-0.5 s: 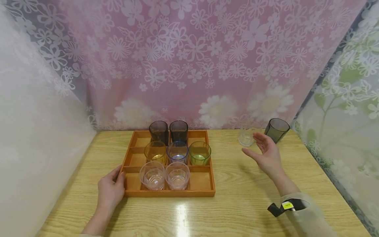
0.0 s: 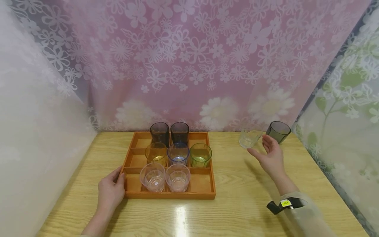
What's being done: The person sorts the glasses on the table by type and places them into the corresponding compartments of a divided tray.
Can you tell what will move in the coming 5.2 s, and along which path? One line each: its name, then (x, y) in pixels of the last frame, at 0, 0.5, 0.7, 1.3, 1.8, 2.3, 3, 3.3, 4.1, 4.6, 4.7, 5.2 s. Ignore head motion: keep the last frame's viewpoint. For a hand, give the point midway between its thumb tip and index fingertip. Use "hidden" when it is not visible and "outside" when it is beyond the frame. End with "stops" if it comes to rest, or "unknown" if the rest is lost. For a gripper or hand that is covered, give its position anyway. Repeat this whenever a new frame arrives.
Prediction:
clear glass tumbler: (250, 138) (250, 138) (248, 138) (248, 139) (248, 144) (241, 147) (230, 159) (221, 166) (205, 173) (204, 176) stops
right hand: (261, 141) (257, 135) (255, 131) (252, 130) (249, 134) (240, 142) (228, 155) (219, 162) (203, 171) (201, 175) stops

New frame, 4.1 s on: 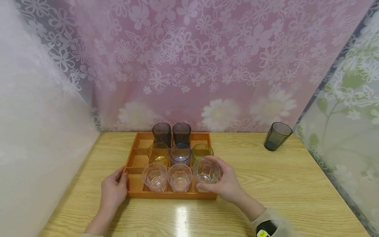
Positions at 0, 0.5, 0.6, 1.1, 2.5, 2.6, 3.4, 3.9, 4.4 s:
right hand: (205, 171) (203, 175) (203, 176) (204, 177) (227, 172) (232, 169) (253, 160) (262, 157) (281, 149)

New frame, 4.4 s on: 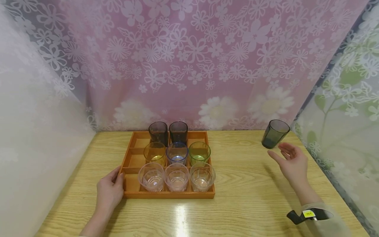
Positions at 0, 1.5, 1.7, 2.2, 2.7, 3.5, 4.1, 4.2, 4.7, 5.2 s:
tall dark gray glass: (275, 134) (274, 134) (274, 134) (262, 129) (236, 121) (207, 121) (200, 128) (200, 129) (197, 131) (197, 132)
right hand: (278, 147) (276, 128) (275, 128) (263, 123) (236, 117) (207, 119) (199, 127) (197, 128) (196, 131) (196, 132)

